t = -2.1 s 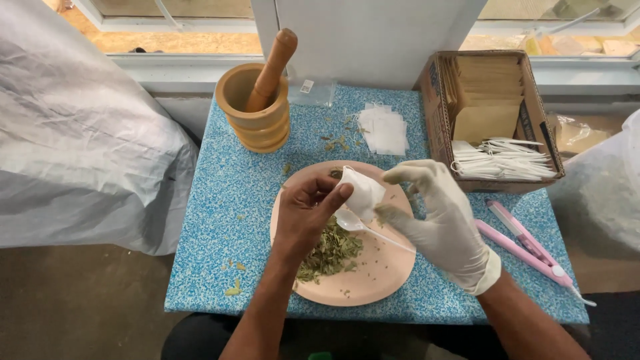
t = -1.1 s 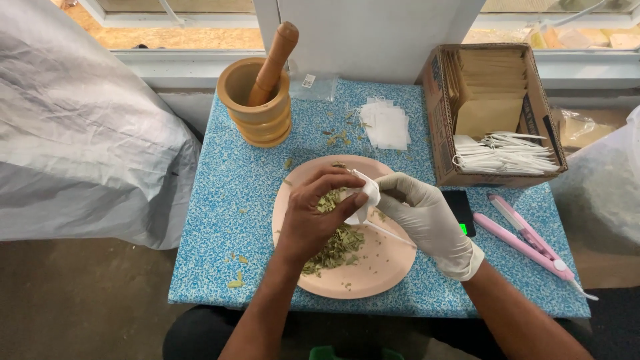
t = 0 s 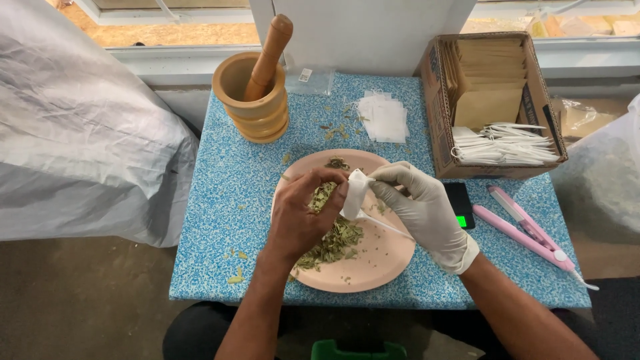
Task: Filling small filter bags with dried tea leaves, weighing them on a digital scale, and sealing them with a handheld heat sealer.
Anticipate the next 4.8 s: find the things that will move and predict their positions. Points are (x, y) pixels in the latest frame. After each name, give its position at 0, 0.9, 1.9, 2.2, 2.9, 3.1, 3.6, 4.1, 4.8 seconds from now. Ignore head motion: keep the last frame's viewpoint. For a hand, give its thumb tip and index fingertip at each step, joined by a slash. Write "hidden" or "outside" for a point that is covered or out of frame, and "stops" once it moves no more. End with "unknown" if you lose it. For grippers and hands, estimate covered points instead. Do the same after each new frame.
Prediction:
small white filter bag: (355, 192) (351, 186) (356, 189) (355, 194) (349, 200) (340, 198) (295, 170) stops
left hand: (345, 187)/(347, 181) (352, 194)/(358, 169) (361, 213)/(356, 165) (364, 205)/(360, 169) (358, 222)/(362, 181) (346, 210)/(351, 179) (308, 178)/(297, 152) stops
right hand: (370, 182)/(366, 179) (367, 190)/(369, 175) (373, 191)/(371, 183) (383, 190)/(360, 188) (366, 204)/(362, 197) (360, 209)/(355, 193) (372, 218)/(380, 206) (329, 234)/(341, 226) (354, 160)/(360, 156)

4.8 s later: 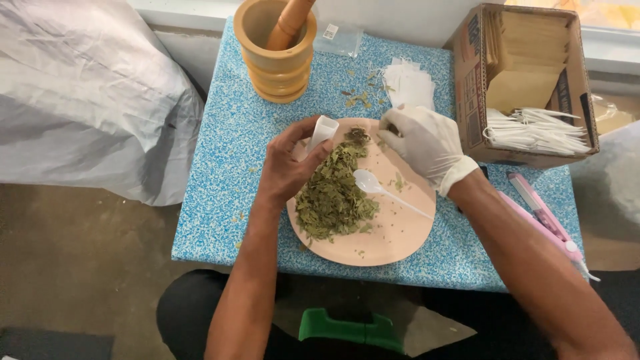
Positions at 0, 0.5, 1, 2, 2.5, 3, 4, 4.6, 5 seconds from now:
white plastic spoon: (384, 192) (384, 192) (384, 192) (391, 250) (373, 249) (375, 229) (399, 159) (367, 260) (370, 231)
right hand: (380, 133)/(386, 129) (372, 132)/(376, 127) (391, 177)/(401, 176) (413, 245)/(401, 240) (393, 247)/(381, 239) (392, 228)/(390, 222) (421, 159)/(421, 155) (385, 259)/(380, 253) (385, 232)/(379, 223)

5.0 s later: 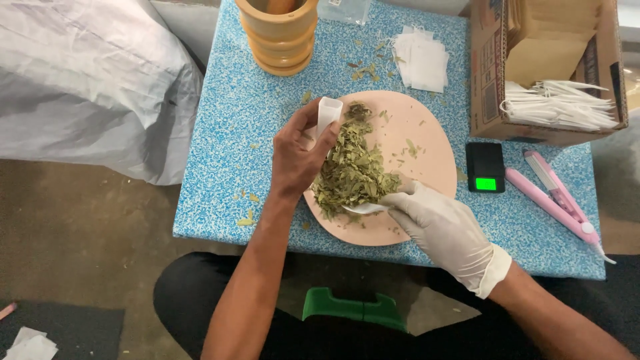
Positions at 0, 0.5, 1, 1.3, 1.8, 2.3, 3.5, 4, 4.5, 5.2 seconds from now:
small white filter bag: (328, 115) (327, 116) (342, 137) (351, 149) (355, 155) (354, 153) (356, 147) (337, 127) (342, 129) (356, 149)
white plastic spoon: (374, 208) (390, 185) (416, 162) (426, 148) (411, 145) (393, 138) (407, 125) (427, 207) (394, 189) (433, 156)
left hand: (341, 125)/(327, 97) (341, 127)/(328, 99) (351, 149)/(347, 113) (360, 163)/(359, 130) (370, 172)/(370, 132) (364, 168)/(367, 128) (363, 164)/(364, 126) (345, 143)/(338, 111) (350, 146)/(342, 107) (362, 168)/(365, 127)
right hand: (390, 211)/(384, 202) (409, 191)/(406, 184) (443, 162)/(429, 156) (454, 154)/(444, 141) (438, 149)/(427, 132) (448, 120)/(431, 131) (458, 108)/(439, 109) (452, 204)/(446, 203) (410, 194)/(414, 191) (459, 161)/(448, 150)

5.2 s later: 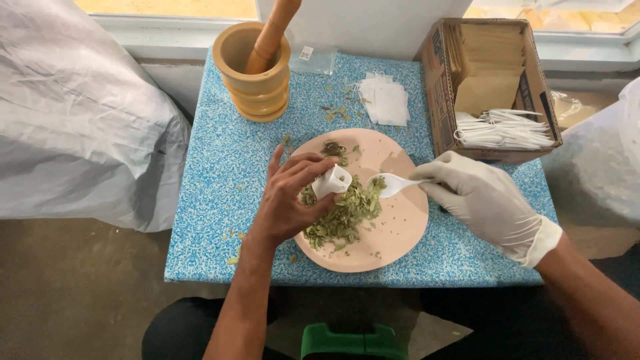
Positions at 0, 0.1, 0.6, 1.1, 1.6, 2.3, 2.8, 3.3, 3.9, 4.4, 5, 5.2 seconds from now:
small white filter bag: (332, 182) (335, 184) (338, 186) (337, 184) (314, 165) (320, 168) (333, 179) (336, 185) (333, 185) (333, 183) (337, 165) (344, 168)
white plastic spoon: (399, 183) (401, 174) (382, 163) (376, 166) (390, 163) (371, 189) (394, 169) (380, 167) (376, 166) (382, 160) (369, 193) (376, 198)
left hand: (339, 199)/(337, 162) (341, 201)/(341, 163) (347, 201)/(345, 158) (345, 197)/(344, 159) (322, 177)/(312, 141) (326, 179)/(318, 143) (342, 195)/(337, 156) (348, 200)/(347, 156) (346, 199)/(344, 159) (345, 195)/(340, 154) (346, 181)/(323, 133) (350, 180)/(326, 134)
right hand: (422, 186)/(412, 177) (424, 178)/(415, 168) (400, 171)/(397, 153) (411, 160)/(401, 155) (411, 161)/(411, 159) (384, 183)/(382, 184) (414, 167)/(400, 160) (398, 162)/(391, 153) (416, 149)/(405, 153) (412, 160)/(403, 149) (382, 204)/(381, 193) (370, 203)/(380, 181)

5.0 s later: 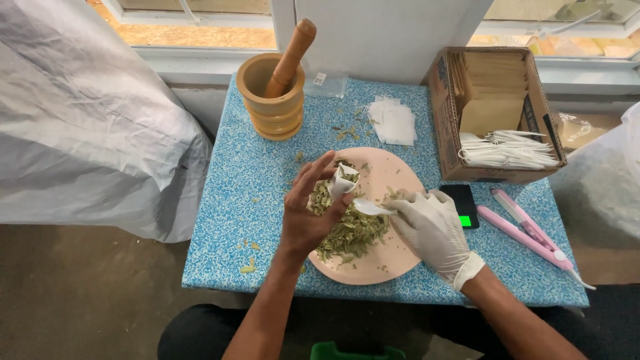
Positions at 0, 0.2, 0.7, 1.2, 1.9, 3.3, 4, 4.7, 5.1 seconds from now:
small white filter bag: (343, 181) (349, 184) (375, 186) (379, 189) (450, 181) (450, 197) stops
left hand: (352, 196)/(331, 152) (356, 195)/(334, 152) (367, 197)/(365, 175) (374, 195)/(375, 178) (313, 179)/(311, 164) (274, 172)/(277, 164) (263, 169)/(267, 158) (272, 175)/(273, 165) (271, 178)/(273, 170)
right hand: (388, 220)/(388, 209) (375, 217)/(385, 197) (393, 184)/(390, 178) (398, 186)/(397, 180) (479, 190)/(479, 182) (503, 184)/(494, 175) (445, 219)/(461, 200) (474, 200)/(468, 195) (445, 220)/(457, 201)

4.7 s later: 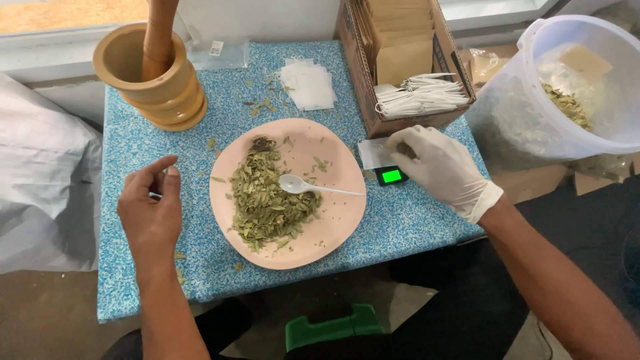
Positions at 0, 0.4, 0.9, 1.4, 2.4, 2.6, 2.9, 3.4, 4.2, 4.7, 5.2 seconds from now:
small white filter bag: (377, 153) (377, 153) (369, 150) (351, 124) (381, 158) (376, 141) (399, 130) (380, 153) (380, 153) (380, 153) (368, 154)
left hand: (173, 171)/(174, 159) (174, 175)/(175, 165) (201, 183)/(199, 170) (188, 160)/(196, 147) (165, 160)/(166, 144) (158, 161)/(160, 147) (146, 163)/(147, 150) (147, 164)/(148, 151) (183, 128)/(195, 124) (225, 109)/(247, 91) (207, 122)/(222, 101)
right hand: (395, 153)/(389, 149) (377, 178)/(383, 156) (374, 164)/(380, 162) (366, 121)/(371, 112) (393, 163)/(397, 164) (393, 144)/(399, 144) (410, 141)/(419, 141) (397, 144)/(395, 130) (416, 123)/(403, 120) (383, 140)/(381, 133) (373, 176)/(376, 153)

